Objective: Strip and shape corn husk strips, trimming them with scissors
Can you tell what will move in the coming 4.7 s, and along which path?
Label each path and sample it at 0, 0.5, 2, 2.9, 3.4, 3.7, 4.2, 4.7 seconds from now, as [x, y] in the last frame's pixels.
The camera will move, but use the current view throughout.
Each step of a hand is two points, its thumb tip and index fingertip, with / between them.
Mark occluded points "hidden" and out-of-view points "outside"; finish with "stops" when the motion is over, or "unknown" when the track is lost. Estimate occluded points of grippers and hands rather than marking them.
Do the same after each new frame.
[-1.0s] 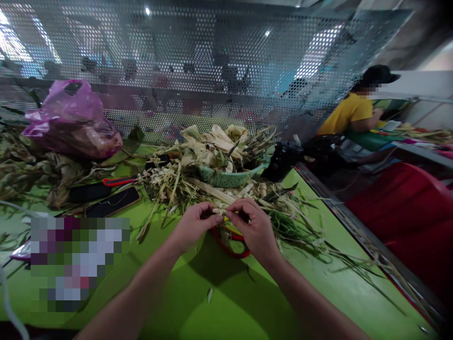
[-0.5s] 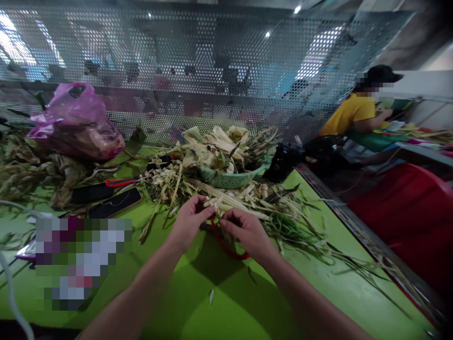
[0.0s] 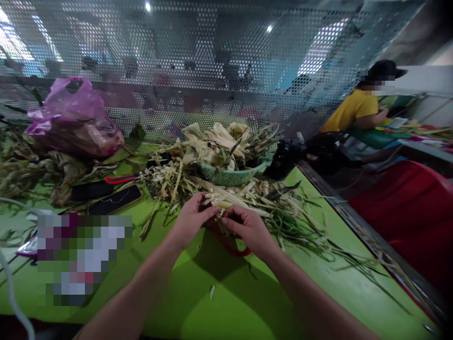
small knotted bundle of corn husk strips: [218, 212] [220, 213] [215, 212] [211, 204] [210, 207] [212, 208] stops
left hand: [220, 208]/[217, 199] [225, 216]/[222, 199] [220, 216]/[220, 215] [219, 205]/[216, 203] [218, 208]/[217, 204] [220, 209]/[220, 207] [221, 220]/[221, 223] [219, 217]/[220, 216]
right hand: [221, 218]/[225, 223] [225, 213]/[227, 218] [232, 208]/[231, 208] [223, 219]/[220, 223] [235, 205]/[232, 203] [230, 210]/[230, 212] [233, 208]/[232, 212] [227, 212]/[229, 215]

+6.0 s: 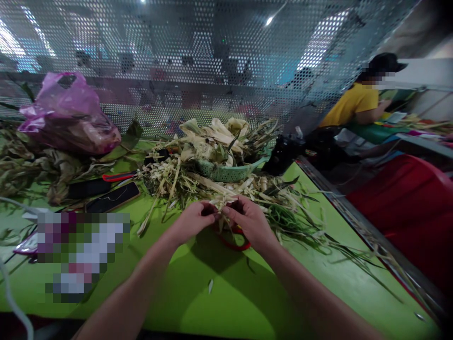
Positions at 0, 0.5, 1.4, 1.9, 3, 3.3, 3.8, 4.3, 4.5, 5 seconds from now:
left hand: [222, 216]/[221, 218] [221, 216]/[219, 217] [219, 208]/[214, 202] [225, 222]/[222, 213] [226, 223]/[223, 216] [222, 220]/[223, 212] [225, 218]/[224, 210] [221, 220]/[223, 216] stops
right hand: [223, 207]/[228, 209] [221, 211]/[224, 211] [220, 214]/[221, 215] [229, 202]/[230, 203] stops

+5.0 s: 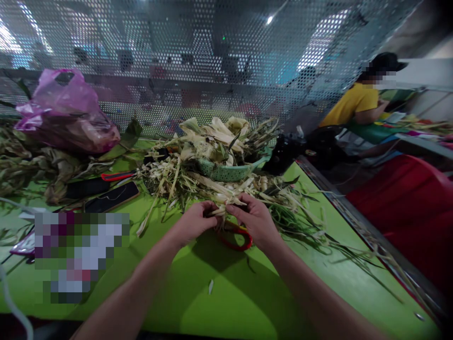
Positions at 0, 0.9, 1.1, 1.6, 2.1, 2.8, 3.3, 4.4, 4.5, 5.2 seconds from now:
left hand: [220, 222]/[222, 217] [219, 209]/[220, 202] [221, 209]/[218, 205] [217, 201]/[212, 206] [219, 202]/[216, 204] [219, 202]/[215, 208] [222, 204]/[216, 207] [218, 203]/[217, 204] stops
right hand: [227, 206]/[231, 206] [220, 215]/[224, 215] [220, 214]/[220, 213] [222, 216]/[220, 215] [223, 210]/[221, 209] [222, 211]/[223, 213] [221, 210]/[223, 214] [220, 211]/[220, 209] [222, 208]/[219, 209] [222, 210]/[222, 212]

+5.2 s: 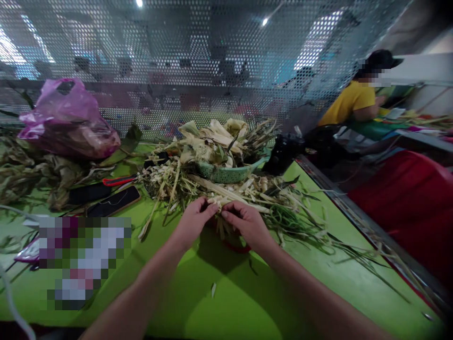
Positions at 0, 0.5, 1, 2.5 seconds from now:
right hand: [222, 212]/[222, 214] [225, 214]/[224, 216] [226, 213]/[227, 216] [231, 203]/[229, 206]

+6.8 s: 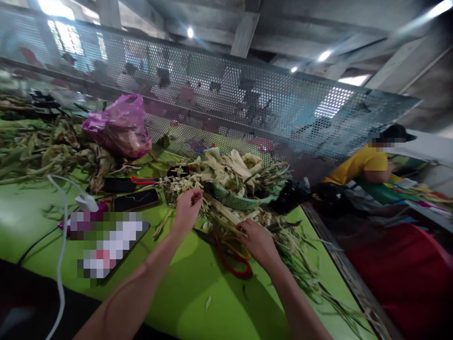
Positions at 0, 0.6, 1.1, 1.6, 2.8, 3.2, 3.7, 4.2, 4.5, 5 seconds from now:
broad pale corn husk: [231, 219] [268, 213] [251, 218] [251, 216] [249, 220] [246, 213] [262, 215] [245, 221] [249, 218] [242, 216]
left hand: [202, 198]/[204, 193] [225, 217]/[228, 214] [237, 234]/[238, 233] [234, 239]/[228, 229] [230, 233]/[228, 226] [232, 226]/[229, 221] [240, 241]/[247, 237] [228, 224]/[227, 218] [233, 236]/[235, 235] [233, 229]/[234, 227]
right hand: [242, 234]/[239, 229] [269, 219]/[271, 215] [252, 223]/[254, 219] [248, 226]/[251, 222] [244, 227]/[246, 219] [249, 223]/[253, 216] [245, 225]/[242, 222] [243, 227]/[240, 224] [241, 229]/[241, 222] [238, 232]/[237, 234]

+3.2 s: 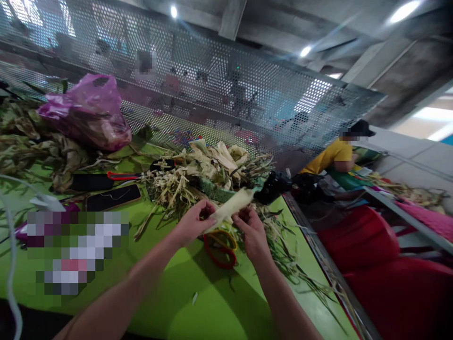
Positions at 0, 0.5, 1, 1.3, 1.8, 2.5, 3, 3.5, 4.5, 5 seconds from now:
broad pale corn husk: [232, 206] [247, 207] [231, 213] [235, 211] [228, 208] [233, 206] [236, 204] [220, 212] [205, 188] [227, 199]
narrow corn husk strip: hidden hidden hidden hidden hidden hidden hidden hidden [249, 202] [237, 202]
left hand: [218, 220]/[215, 215] [226, 234]/[232, 229] [214, 217]/[213, 212] [220, 229]/[221, 227] [219, 222]/[220, 220] [219, 224]/[219, 223] [223, 222]/[221, 223] [199, 211]/[202, 203] [208, 206]/[206, 205] [221, 217]/[222, 217]
right hand: [234, 215]/[239, 208] [231, 218]/[228, 215] [228, 220]/[226, 216] [227, 222]/[227, 215] [224, 224]/[223, 227] [224, 225]/[223, 225] [226, 221]/[226, 219] [237, 218]/[238, 217] [236, 216]/[236, 215] [222, 220]/[224, 221]

